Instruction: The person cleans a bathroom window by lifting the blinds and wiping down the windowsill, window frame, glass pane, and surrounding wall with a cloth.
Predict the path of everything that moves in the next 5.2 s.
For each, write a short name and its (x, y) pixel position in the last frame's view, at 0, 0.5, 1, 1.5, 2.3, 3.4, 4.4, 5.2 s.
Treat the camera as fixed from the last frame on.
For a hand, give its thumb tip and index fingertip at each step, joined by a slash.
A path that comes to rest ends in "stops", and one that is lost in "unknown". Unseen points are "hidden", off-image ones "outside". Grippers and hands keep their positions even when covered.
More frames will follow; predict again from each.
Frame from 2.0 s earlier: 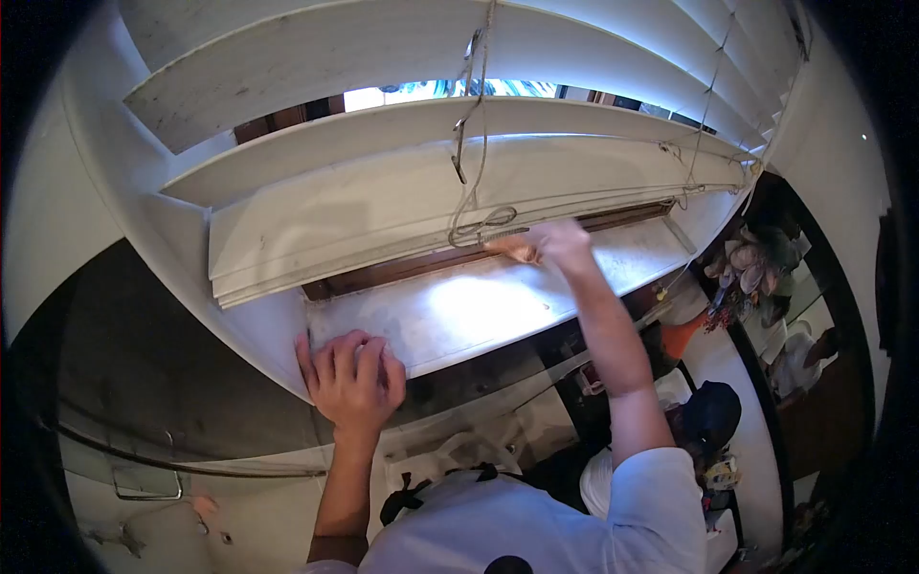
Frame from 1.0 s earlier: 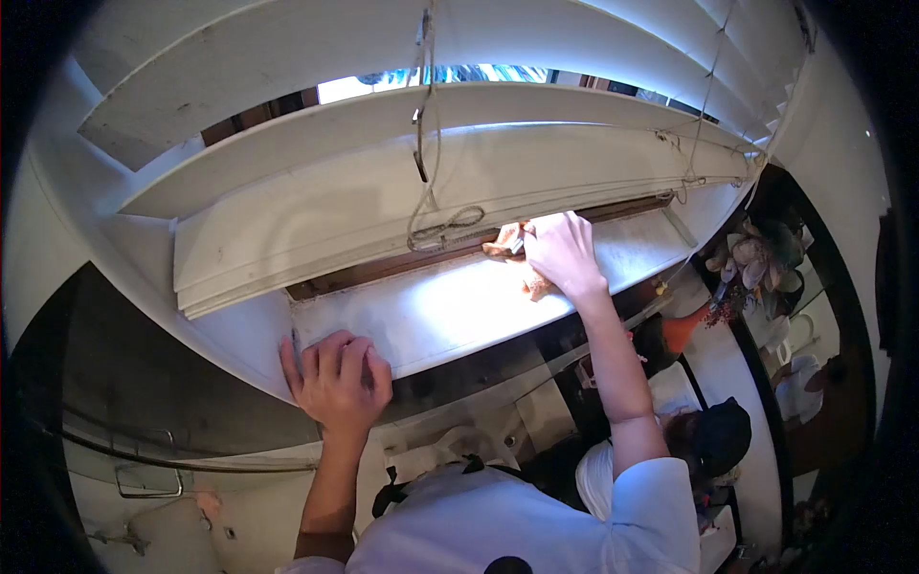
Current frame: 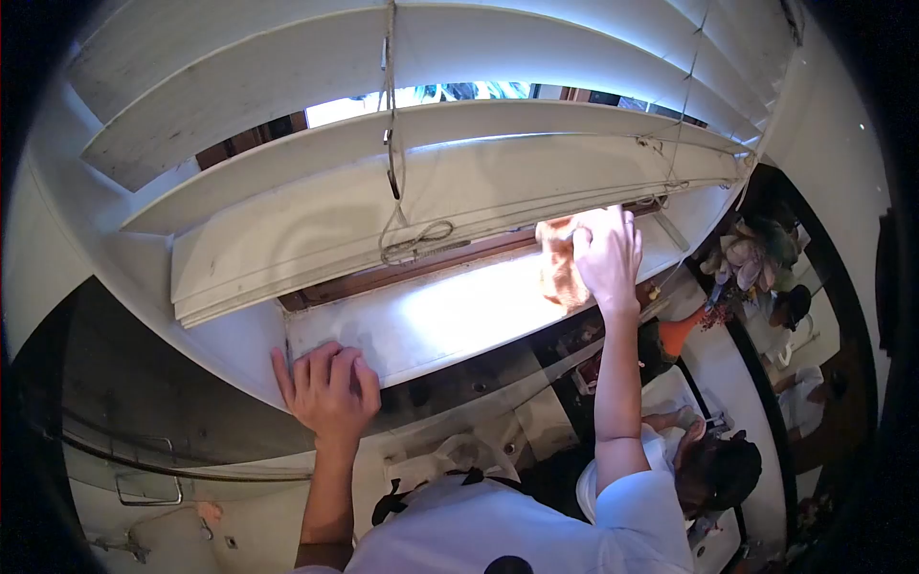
orange cloth: (561, 261) (605, 263) stops
white window blinds: (424, 141) (424, 141) (424, 141) (439, 152) hidden hidden (457, 147) (481, 140)
small piece of debris: hidden hidden (505, 223) (434, 261) hidden hidden hidden hidden
left hand: (354, 361)/(353, 356) (357, 360)/(357, 353) (381, 321)/(379, 298) (322, 288)/(310, 250) outside/(103, 342) unknown
right hand: (585, 232)/(583, 226) (523, 216)/(537, 221) (510, 217)/(512, 220) (440, 250)/(445, 248) (325, 148)/(308, 128) (291, 91)/(285, 86) (466, 328)/(465, 319) (373, 482)/(348, 453)

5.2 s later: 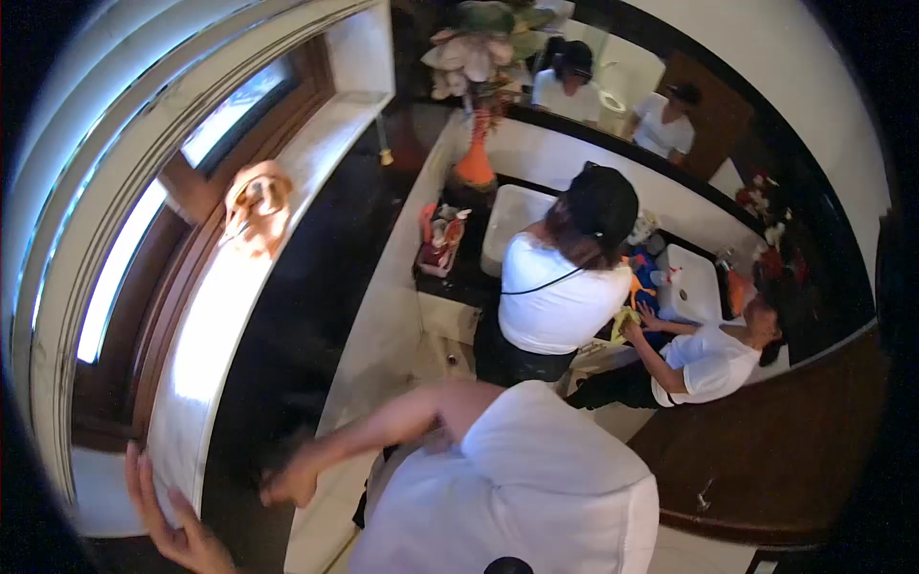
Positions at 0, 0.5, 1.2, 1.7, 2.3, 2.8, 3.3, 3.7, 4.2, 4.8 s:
orange cloth: (257, 208) (257, 208) (213, 264) (281, 155) (282, 168) (172, 225) (147, 304) (165, 278) (150, 316) (178, 343)
left hand: (166, 481)/(144, 451) (169, 447)/(149, 421) (165, 439)/(145, 419) (169, 430)/(150, 413) (167, 424)/(153, 410) (167, 428)/(154, 416) (167, 432)/(153, 422) (166, 441)/(152, 434) (162, 439)/(149, 437) (126, 345)/(111, 320)
right hand: (300, 507)/(270, 501) (269, 247)/(250, 271) (234, 265)/(223, 254) (274, 108)/(270, 105) (275, 133)/(277, 123) (177, 200)/(162, 202) (161, 288)/(157, 290) (129, 280)/(121, 263) (105, 316)/(101, 307) (132, 323)/(128, 313)

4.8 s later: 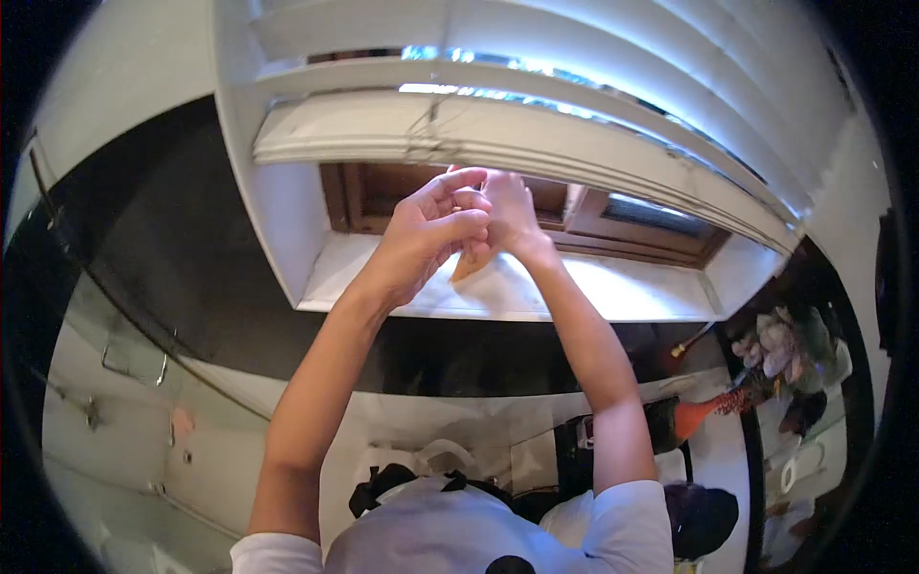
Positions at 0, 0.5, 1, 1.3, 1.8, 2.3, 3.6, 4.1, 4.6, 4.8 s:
orange cloth: (471, 258) (518, 283) (515, 277) (514, 271) (521, 157) (522, 47) (470, 127) (490, 247) (515, 252) (529, 193)
white window blinds: (531, 89) (531, 89) (572, 66) (578, 37) (707, 52) (851, 123) (733, 93) (706, 139) (680, 178) (588, 165)
left hand: (476, 216)/(479, 183) (589, 201)/(581, 186) (619, 184)/(610, 179) (712, 187)/(693, 164) unknown
right hand: (464, 198)/(466, 188) (526, 254)/(532, 242) (531, 258)/(532, 244) (532, 259)/(534, 244) unknown

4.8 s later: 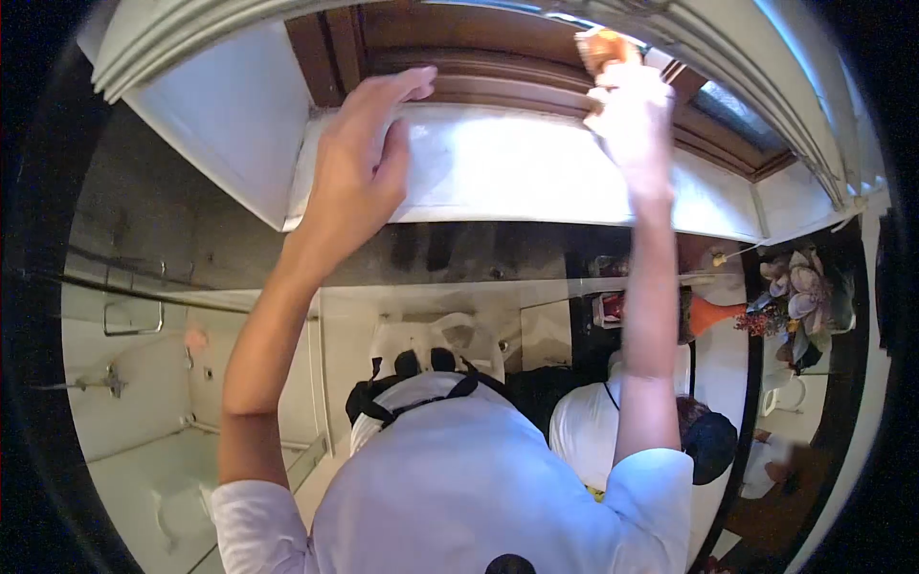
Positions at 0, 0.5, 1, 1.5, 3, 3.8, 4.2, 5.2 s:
orange cloth: (603, 55) (582, 58) (434, 37) (418, 110) (518, 138) (567, 133) (577, 119) (310, 103)
left hand: (404, 114)/(430, 68) (338, 105)/(333, 54) (337, 110)/(326, 61) (328, 111)/(327, 65) (344, 110)/(361, 73) (352, 96)/(354, 63) (251, 240)/(236, 193) (160, 328)/(150, 309)
right hand: (607, 92)/(603, 80) (578, 89)/(585, 77) (445, 62)/(452, 45) (416, 72)/(405, 49) (534, 149)/(525, 129) (528, 131)/(537, 125) (573, 160)/(576, 150) (301, 71)/(310, 45)

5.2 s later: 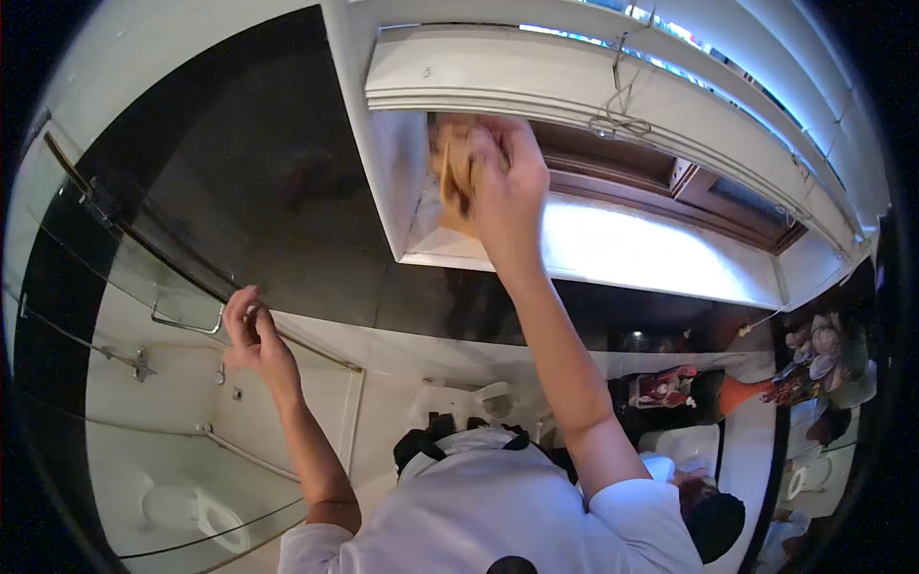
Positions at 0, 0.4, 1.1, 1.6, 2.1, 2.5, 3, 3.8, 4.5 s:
orange cloth: (455, 172) (406, 232) (366, 297) (616, 253) (535, 242) (422, 250) (699, 244) (623, 212) (511, 176)
left hand: (263, 311)/(261, 291) (285, 298)/(275, 274) (264, 332)/(259, 313) (289, 322)/(291, 306) (322, 322)/(325, 307) (319, 293)/(320, 279) (287, 307)/(286, 289) (278, 326)/(283, 319) (496, 220)/(514, 196)
right hand: (454, 150)/(457, 132) (406, 264)/(416, 212) (394, 297)/(374, 270) (627, 200)/(623, 194) (476, 203)/(482, 193) (430, 305)/(411, 279) (694, 248)/(694, 238) (582, 171)/(589, 170) (527, 140)/(529, 129)

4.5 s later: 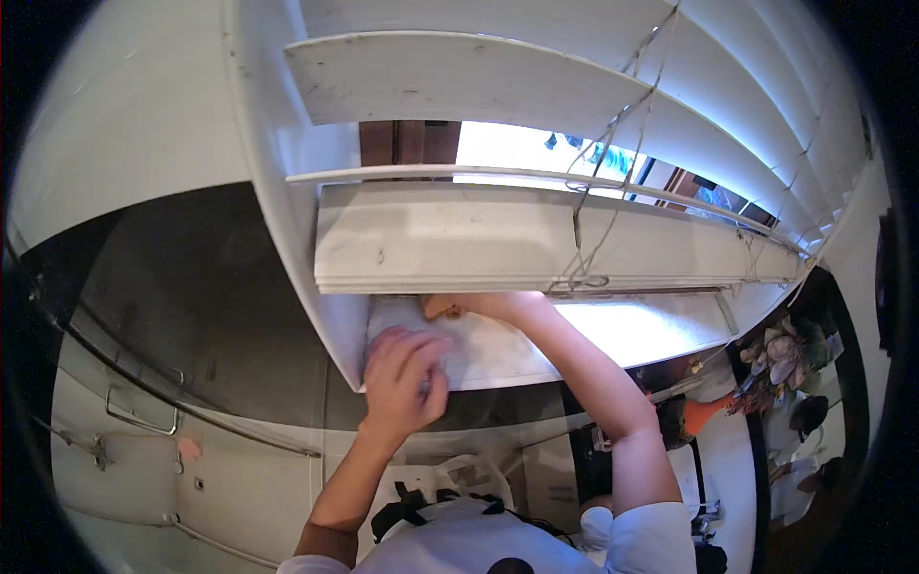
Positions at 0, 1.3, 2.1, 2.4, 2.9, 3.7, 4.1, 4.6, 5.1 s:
orange cloth: (442, 306) (503, 296) (528, 293) (563, 273) (623, 154) (503, 257) (521, 272) (489, 273) (496, 298)
right hand: (455, 270)/(456, 252) (484, 278)/(488, 259) (513, 281)/(513, 272) (561, 262)/(575, 247) (527, 247)/(543, 211) (481, 271)/(478, 251) (537, 281)/(548, 276) (467, 275)/(474, 258) (502, 290)/(499, 280)

